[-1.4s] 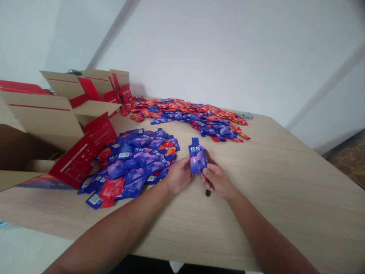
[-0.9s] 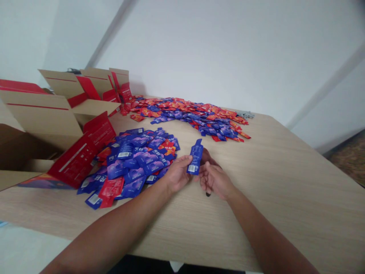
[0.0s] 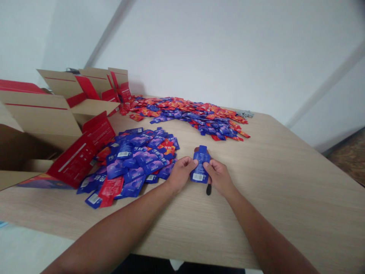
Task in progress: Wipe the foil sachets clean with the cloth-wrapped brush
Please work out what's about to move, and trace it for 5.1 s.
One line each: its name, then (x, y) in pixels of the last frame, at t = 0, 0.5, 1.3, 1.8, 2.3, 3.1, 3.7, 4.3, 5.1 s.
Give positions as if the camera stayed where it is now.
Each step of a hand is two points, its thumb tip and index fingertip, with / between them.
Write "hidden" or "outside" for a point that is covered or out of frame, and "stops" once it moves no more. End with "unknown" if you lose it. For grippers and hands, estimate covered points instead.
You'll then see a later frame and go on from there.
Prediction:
blue foil sachet: (201, 166) (200, 174) (197, 176) (200, 173) (201, 166) (203, 170) (201, 165) (201, 164) (197, 165)
brush wrapped in brown cloth: (197, 152) (197, 152) (225, 153) (226, 154) (206, 159) (196, 159) (199, 148) (201, 152) (199, 156)
left hand: (199, 160)/(193, 168) (199, 159)/(192, 169) (195, 161)/(194, 159) (197, 187)/(207, 181) (210, 194)/(205, 172) (212, 196)/(205, 174) (212, 196)/(205, 174) (212, 197)/(205, 174) (211, 196)/(207, 172)
right hand: (204, 163)/(206, 171) (208, 160)/(208, 169) (222, 157)/(225, 150) (225, 154)/(227, 150) (210, 167)/(209, 151) (207, 170)/(196, 159) (209, 157)/(199, 149) (213, 160)/(204, 150) (200, 162)/(199, 154)

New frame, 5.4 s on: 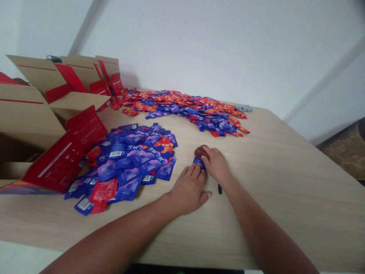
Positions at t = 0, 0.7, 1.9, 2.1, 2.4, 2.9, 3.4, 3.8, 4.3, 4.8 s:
blue foil sachet: (198, 163) (198, 164) (198, 167) (198, 167) (198, 170) (198, 167) (199, 170) (199, 170) (199, 166) (199, 170)
brush wrapped in brown cloth: (202, 155) (202, 157) (202, 158) (202, 157) (201, 162) (202, 157) (201, 162) (201, 160) (203, 157) (201, 161)
left hand: (211, 195)/(206, 172) (211, 195)/(207, 172) (208, 192)/(206, 177) (207, 191)/(206, 178) stops
right hand: (204, 156)/(202, 147) (202, 159)/(200, 152) (203, 162)/(199, 152) (203, 162)/(199, 153) (204, 168)/(195, 158) (204, 162)/(198, 154) (204, 167)/(197, 158) (204, 166)/(198, 158) (206, 162)/(201, 154) (205, 166)/(197, 158)

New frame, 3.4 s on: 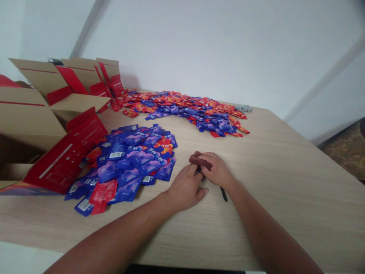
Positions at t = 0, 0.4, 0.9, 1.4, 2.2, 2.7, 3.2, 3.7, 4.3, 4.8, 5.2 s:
blue foil sachet: (198, 170) (198, 170) (199, 167) (199, 171) (199, 171) (199, 167) (198, 171) (199, 167) (199, 170) (201, 168) (205, 175)
brush wrapped in brown cloth: (201, 162) (201, 161) (203, 157) (201, 162) (201, 162) (203, 158) (200, 162) (204, 157) (200, 160) (212, 154) (209, 155)
left hand: (207, 192)/(204, 181) (207, 192)/(205, 180) (206, 192)/(205, 179) (206, 192)/(204, 180) (207, 192)/(204, 181) (207, 191)/(205, 177) (206, 192)/(204, 181) (207, 191)/(206, 177) (206, 192)/(205, 179) (203, 187)/(204, 178) (197, 189)/(211, 181)
right hand: (204, 167)/(197, 159) (204, 166)/(197, 158) (206, 162)/(201, 154) (204, 167)/(197, 158) (205, 168)/(197, 158) (206, 163)/(201, 153) (204, 167)/(196, 157) (205, 162)/(201, 153) (203, 166)/(197, 156) (213, 158)/(211, 149) (210, 159)/(208, 150)

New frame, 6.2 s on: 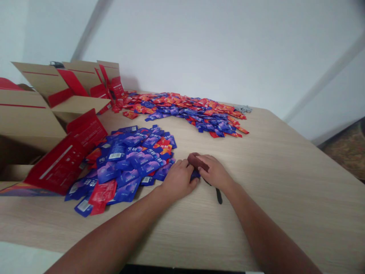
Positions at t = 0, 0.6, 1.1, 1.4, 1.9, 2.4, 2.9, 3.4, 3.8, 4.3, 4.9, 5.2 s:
right hand: (200, 169)/(193, 157) (205, 163)/(201, 152) (200, 169)/(194, 158) (200, 169)/(194, 158) (200, 169)/(194, 158) (199, 169)/(193, 158) (199, 169)/(193, 158) (200, 168)/(194, 156) (201, 165)/(197, 154) (199, 168)/(193, 157) stops

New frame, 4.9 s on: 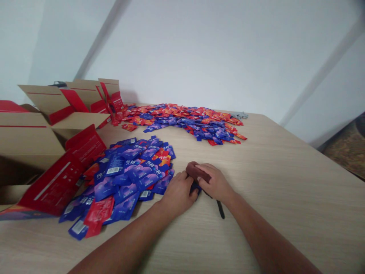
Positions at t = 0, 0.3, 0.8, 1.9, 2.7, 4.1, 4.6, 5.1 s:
brush wrapped in brown cloth: (198, 173) (197, 173) (202, 169) (204, 167) (199, 171) (201, 169) (198, 173) (204, 167)
right hand: (201, 179)/(193, 168) (200, 179)/(193, 169) (203, 174)/(198, 163) (205, 172)/(201, 160) (202, 177)/(197, 164) (203, 175)/(199, 163) (200, 179)/(194, 166) (205, 173)/(202, 162)

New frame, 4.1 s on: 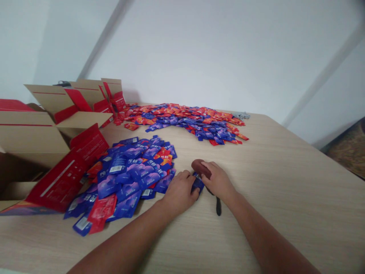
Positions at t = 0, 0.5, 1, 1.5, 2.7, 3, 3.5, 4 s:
brush wrapped in brown cloth: (202, 169) (199, 172) (205, 167) (208, 165) (199, 172) (203, 168) (199, 172) (201, 169)
right hand: (204, 175)/(200, 163) (201, 179)/(195, 166) (206, 172)/(203, 161) (208, 169)/(207, 158) (201, 177)/(196, 164) (204, 173)/(201, 162) (200, 178)/(194, 166) (202, 175)/(198, 163)

